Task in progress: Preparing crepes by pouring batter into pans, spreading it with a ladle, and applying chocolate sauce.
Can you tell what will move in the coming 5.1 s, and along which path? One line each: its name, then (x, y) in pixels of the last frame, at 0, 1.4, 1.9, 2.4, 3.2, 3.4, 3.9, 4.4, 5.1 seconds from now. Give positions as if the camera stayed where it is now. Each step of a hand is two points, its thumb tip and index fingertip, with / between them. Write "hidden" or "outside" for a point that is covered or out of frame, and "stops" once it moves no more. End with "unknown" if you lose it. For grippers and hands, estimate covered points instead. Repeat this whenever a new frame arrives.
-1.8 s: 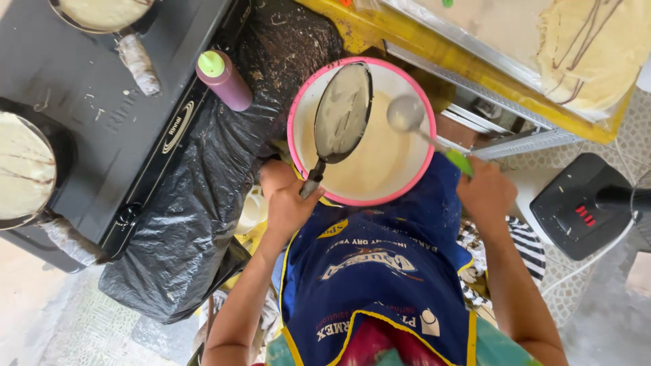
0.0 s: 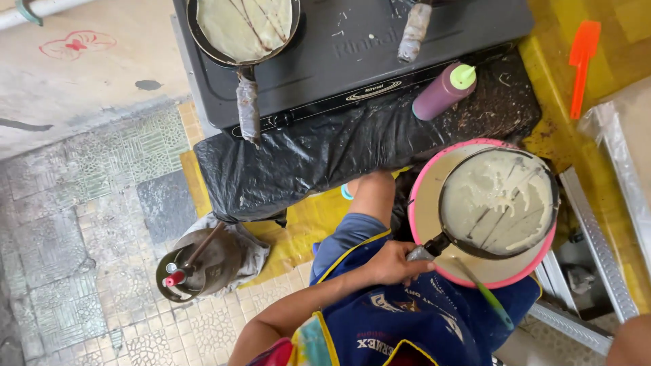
small black frying pan with wrapped handle: (498, 201) (251, 11) (287, 4) stops
small black frying pan with wrapped handle: (244, 22) (528, 129) outside outside (327, 79) (223, 102) (453, 188) (499, 230) (269, 92)
chocolate sauce squeeze bottle with green cap: (442, 93) (442, 93) (442, 93) (442, 93) (442, 93) (437, 95) (525, 252) (577, 303) (420, 99)
left hand: (435, 269)/(422, 272) (248, 81)/(257, 96) unknown

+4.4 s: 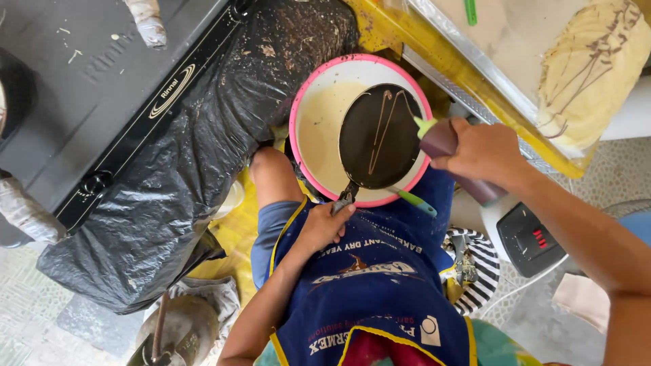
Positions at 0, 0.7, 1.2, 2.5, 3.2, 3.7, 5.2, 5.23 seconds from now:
small black frying pan with wrapped handle: (380, 136) (32, 170) (300, 115) (328, 95) (375, 126) (388, 126) (388, 135) (385, 131)
metal ladle with green handle: (407, 197) (400, 190) (395, 185) (415, 102) (417, 133) (456, 131) (395, 190) (396, 189)
chocolate sauce squeeze bottle with green cap: (460, 161) (226, 62) (231, 66) stops
left hand: (351, 207)/(344, 224) (195, 241)/(209, 241) (295, 213)/(285, 218) (309, 156)/(315, 178) (350, 160)/(348, 182) (355, 194)/(347, 206) (324, 184)/(316, 182) (325, 183)/(316, 181)
right hand: (429, 164)/(453, 127) (218, 90)/(230, 41) (417, 195)/(419, 183) (465, 156)/(467, 131) (452, 182)/(457, 162) (481, 185)/(494, 167) (413, 204)/(408, 195) (410, 204)/(409, 194)

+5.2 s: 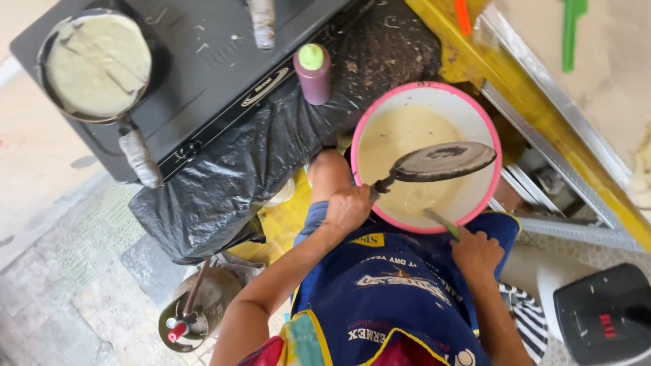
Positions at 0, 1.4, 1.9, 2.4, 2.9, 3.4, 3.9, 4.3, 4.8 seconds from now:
small black frying pan with wrapped handle: (442, 162) outside outside outside outside stops
small black frying pan with wrapped handle: hidden outside (606, 128) outside outside (183, 101) (315, 135) (442, 168) (421, 146)
metal ladle with green handle: (441, 221) (456, 231) stops
chocolate sauce squeeze bottle with green cap: (313, 74) (313, 74) (313, 74) (313, 74) (313, 74) (313, 74) (402, 98) (508, 192) (508, 216)
left hand: (372, 197)/(364, 193) (295, 19)/(305, 48) outside/(267, 10) (286, 161)/(294, 185) (421, 196)/(424, 183) (311, 223)/(299, 202) (319, 221)/(316, 232) (399, 234)/(392, 236) (384, 225)/(378, 227)
right hand: (453, 239)/(454, 229) outside (609, 247)/(573, 218) (632, 248)/outside (633, 200)/outside (358, 120)/(352, 127) (379, 93)/(410, 59) (472, 200)/(502, 165) (461, 203)/(496, 184)

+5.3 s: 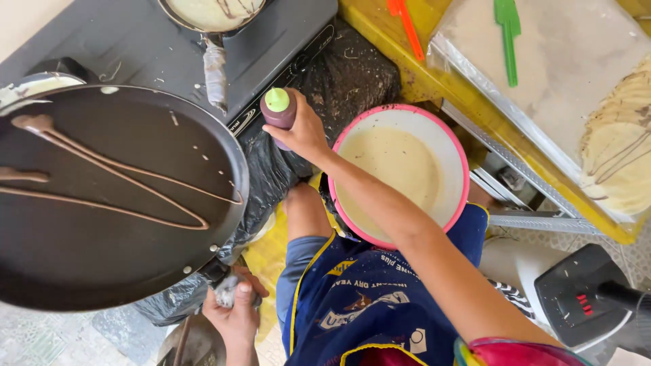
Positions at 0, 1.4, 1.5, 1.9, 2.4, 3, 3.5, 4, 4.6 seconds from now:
small black frying pan with wrapped handle: (112, 197) (401, 161) (395, 155) (390, 153) (428, 149) (450, 191) (427, 173) (421, 186) (406, 198)
metal ladle with green handle: hidden (451, 189) (453, 180) (464, 159) (452, 188) (499, 186) (501, 190) (429, 229) hidden
left hand: (246, 282)/(246, 273) (358, 202)/(348, 214) (357, 198)/(346, 211) (358, 214)/(367, 226) (387, 197)/(388, 214) (395, 243)/(382, 248) (378, 231)/(363, 227) (358, 221)/(356, 211) (321, 241)/(316, 234)
right hand: (264, 128)/(286, 90) (508, 235)/(500, 214) (508, 229)/(499, 205) (515, 213)/(512, 189) (505, 239)/(497, 219) (522, 249)/(534, 228) (520, 244)/(529, 229) (457, 248)/(447, 238) (295, 253)/(296, 242)

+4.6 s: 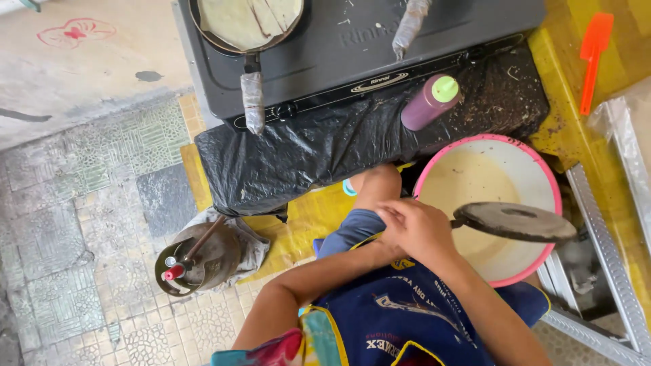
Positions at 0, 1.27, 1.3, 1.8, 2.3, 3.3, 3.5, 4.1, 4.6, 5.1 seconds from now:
small black frying pan with wrapped handle: (249, 17) (565, 62) (577, 83) outside outside (244, 101) (321, 120) (490, 225) (434, 138) (278, 91)
small black frying pan with wrapped handle: (514, 222) outside (251, 0) hidden hidden (279, 3) stops
chocolate sauce squeeze bottle with green cap: (429, 103) (429, 103) (429, 103) (429, 103) (429, 103) (426, 102) (474, 98) (541, 312) (543, 212) (406, 96)
left hand: (393, 218)/(393, 209) (257, 72)/(260, 86) (258, 73)/(262, 86) unknown
right hand: (378, 212)/(381, 205) (600, 238)/(550, 187) (605, 255)/(559, 202) outside outside (398, 119)/(454, 87) (450, 101)/(497, 78) (507, 296)/(536, 277) (516, 209)/(548, 188) (396, 133)/(436, 104)

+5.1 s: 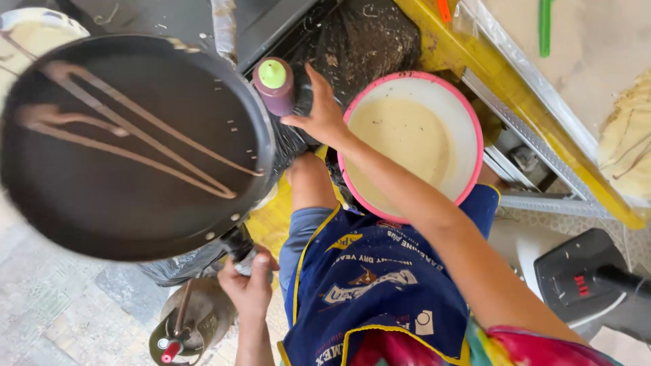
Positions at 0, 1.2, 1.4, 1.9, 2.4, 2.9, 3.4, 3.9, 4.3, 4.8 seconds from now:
small black frying pan with wrapped handle: (137, 147) (405, 132) (397, 119) (384, 105) (434, 146) (448, 153) (432, 138) (419, 129) (478, 147) (481, 138)
metal ladle with green handle: hidden (468, 164) (472, 147) (477, 130) (487, 153) (526, 158) (501, 173) (488, 180) (448, 194) (456, 201)
left hand: (263, 251)/(267, 254) (365, 177)/(355, 198) (363, 171)/(355, 187) (376, 192)/(379, 203) (398, 176)/(388, 194) (399, 219)/(388, 222) (397, 209)/(388, 215) (372, 196)/(352, 192) (380, 189)/(376, 175) (380, 181)/(373, 167)
right hand: (289, 122)/(311, 74) (516, 208)/(517, 182) (516, 194)/(516, 172) (529, 191)/(528, 167) (515, 211)/(521, 188) (536, 222)/(549, 199) (522, 226)/(533, 208) (510, 222)/(512, 206) (466, 201)/(463, 205) (470, 210)/(467, 211)

